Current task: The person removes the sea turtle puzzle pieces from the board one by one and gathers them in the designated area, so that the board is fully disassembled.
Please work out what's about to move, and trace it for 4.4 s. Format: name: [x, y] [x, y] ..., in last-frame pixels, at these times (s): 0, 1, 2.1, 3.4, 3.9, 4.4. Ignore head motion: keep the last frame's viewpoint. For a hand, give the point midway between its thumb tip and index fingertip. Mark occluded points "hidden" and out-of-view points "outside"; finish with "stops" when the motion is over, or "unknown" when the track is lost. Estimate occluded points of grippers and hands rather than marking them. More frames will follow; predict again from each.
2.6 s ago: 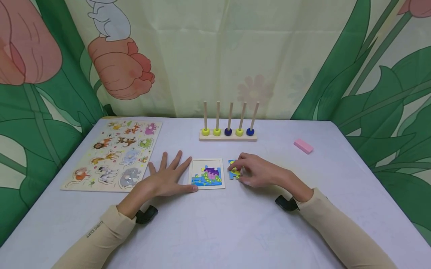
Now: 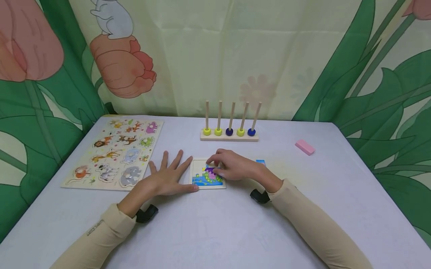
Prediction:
purple, pink and yellow puzzle piece: [209, 173] [209, 172] [209, 171] [212, 172] [215, 170] [227, 171]
right hand: [212, 169] [211, 170] [210, 171] [213, 172] [217, 170] [230, 171]

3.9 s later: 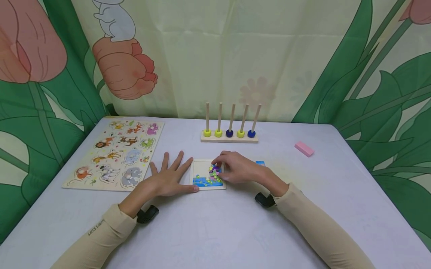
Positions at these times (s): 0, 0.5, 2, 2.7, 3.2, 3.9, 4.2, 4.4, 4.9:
purple, pink and yellow puzzle piece: [215, 171] [227, 172] [249, 176] stops
right hand: [217, 171] [230, 173] [253, 177] [253, 178] [252, 177] [224, 174] [217, 175] stops

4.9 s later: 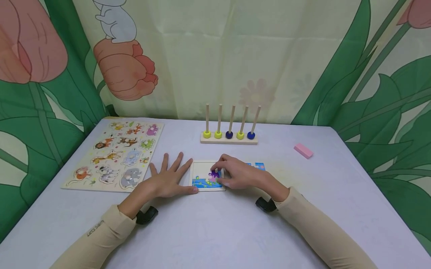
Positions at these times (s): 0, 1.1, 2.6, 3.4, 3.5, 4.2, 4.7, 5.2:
purple and blue puzzle piece: [215, 174] [215, 174] [233, 172] [252, 174] [254, 175] [263, 177] stops
right hand: [216, 177] [217, 176] [235, 175] [255, 178] [257, 178] [266, 179] stops

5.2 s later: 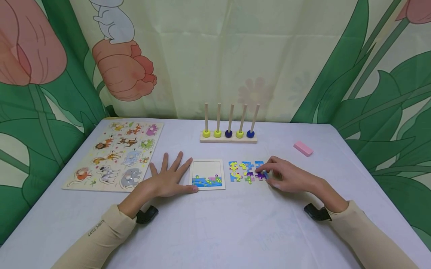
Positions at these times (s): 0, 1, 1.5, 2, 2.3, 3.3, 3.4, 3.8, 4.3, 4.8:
right hand: [266, 177] [246, 176] [214, 178] [203, 179] [201, 181] [201, 180] [202, 180] [200, 180] stops

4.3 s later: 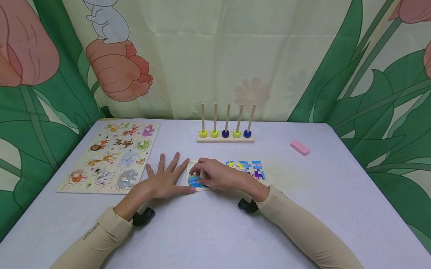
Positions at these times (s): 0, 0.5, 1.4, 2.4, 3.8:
blue corner puzzle piece: [194, 181] [194, 181] [199, 181] [231, 186] [235, 191]
right hand: [196, 180] [195, 182] [201, 182] [235, 187] [238, 192]

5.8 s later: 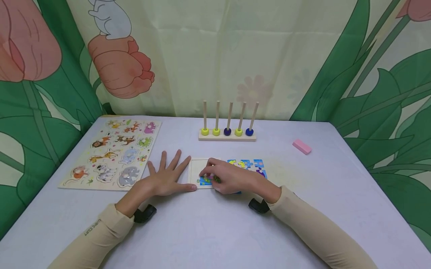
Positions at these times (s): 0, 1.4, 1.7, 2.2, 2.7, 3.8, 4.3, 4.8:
blue puzzle piece with green and pink patches: [205, 181] [205, 180] [205, 181] [204, 181] [205, 180] [243, 182] [250, 188] [251, 189]
right hand: [208, 181] [208, 181] [208, 181] [207, 183] [208, 183] [244, 186] [252, 191] [252, 192]

